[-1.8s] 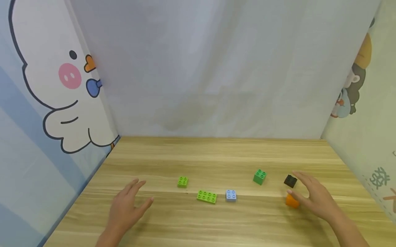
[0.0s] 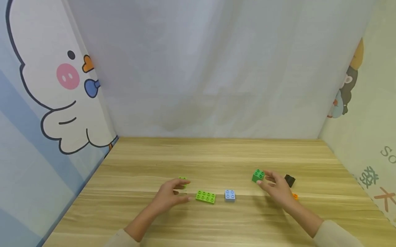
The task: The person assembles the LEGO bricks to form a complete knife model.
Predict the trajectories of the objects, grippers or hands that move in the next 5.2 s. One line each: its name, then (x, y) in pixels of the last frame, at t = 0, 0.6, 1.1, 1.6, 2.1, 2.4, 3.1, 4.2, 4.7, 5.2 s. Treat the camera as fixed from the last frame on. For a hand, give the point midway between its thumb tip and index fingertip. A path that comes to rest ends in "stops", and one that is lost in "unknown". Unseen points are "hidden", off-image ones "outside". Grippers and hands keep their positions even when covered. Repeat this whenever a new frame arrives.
dark green square brick: (258, 176) (258, 176) (256, 176) (256, 175) (251, 186) (245, 192) (230, 205) (224, 199) (223, 201) (222, 204)
long lime green plate: (205, 197) (205, 197) (206, 196) (206, 196) (205, 193) (203, 190) (204, 185) (213, 189) (217, 192) (221, 196)
left hand: (188, 186) (200, 189) (199, 191) (199, 192) (198, 190) (196, 188) (197, 184) (206, 187) (209, 188) (213, 191)
right hand: (254, 172) (252, 169) (252, 173) (252, 172) (245, 182) (240, 187) (226, 198) (221, 194) stops

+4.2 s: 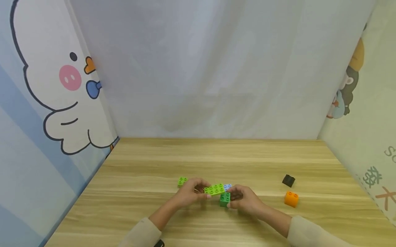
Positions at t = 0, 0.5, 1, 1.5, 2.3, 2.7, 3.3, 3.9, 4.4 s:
long lime green plate: (214, 189) (218, 192) (222, 196) stops
left hand: (206, 187) (210, 189) (214, 191) (216, 193) stops

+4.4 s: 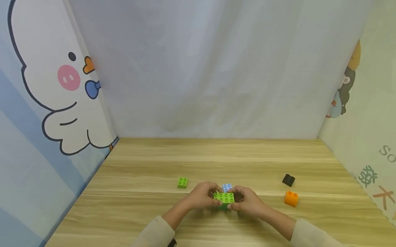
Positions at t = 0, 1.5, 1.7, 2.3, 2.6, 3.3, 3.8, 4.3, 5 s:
light blue square brick: (227, 188) (227, 188) (227, 188) (228, 188) (229, 188) (235, 184) (235, 184) (229, 190) (225, 194)
right hand: (223, 195) (226, 184) (227, 184) (226, 185) (226, 185) (232, 182) (231, 180) (224, 186) (221, 191)

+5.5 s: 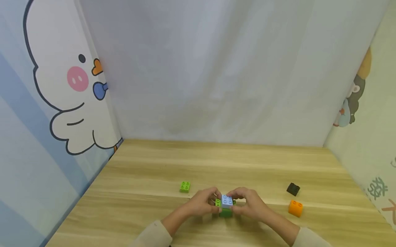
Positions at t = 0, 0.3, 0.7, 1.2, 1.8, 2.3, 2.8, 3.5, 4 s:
right hand: (223, 197) (223, 198) (223, 199) (222, 199) (225, 195) (237, 194) (248, 190) (266, 183) (279, 177)

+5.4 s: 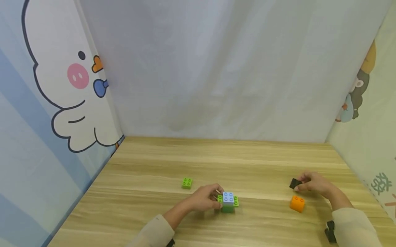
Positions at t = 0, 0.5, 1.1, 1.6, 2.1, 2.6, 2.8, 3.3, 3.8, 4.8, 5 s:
black square brick: (295, 184) (294, 183) (287, 181) (280, 184) (275, 186) (261, 186) (255, 187) (245, 186) (239, 186) (229, 192) (229, 192)
right hand: (287, 182) (286, 180) (279, 179) (273, 181) (268, 182) (256, 182) (249, 183) (240, 183) (233, 183) (224, 188) (224, 188)

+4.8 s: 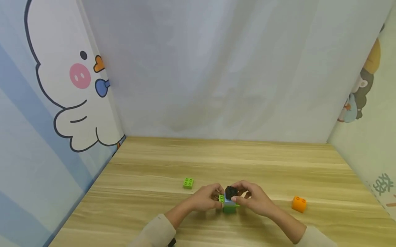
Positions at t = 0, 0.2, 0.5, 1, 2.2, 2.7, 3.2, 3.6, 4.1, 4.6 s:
left hand: (219, 196) (219, 196) (219, 196) (220, 197) (219, 197) (219, 196) (219, 196) (218, 196) (214, 194) (204, 189)
right hand: (226, 189) (225, 189) (225, 190) (225, 191) (227, 189) (229, 193) (228, 198) stops

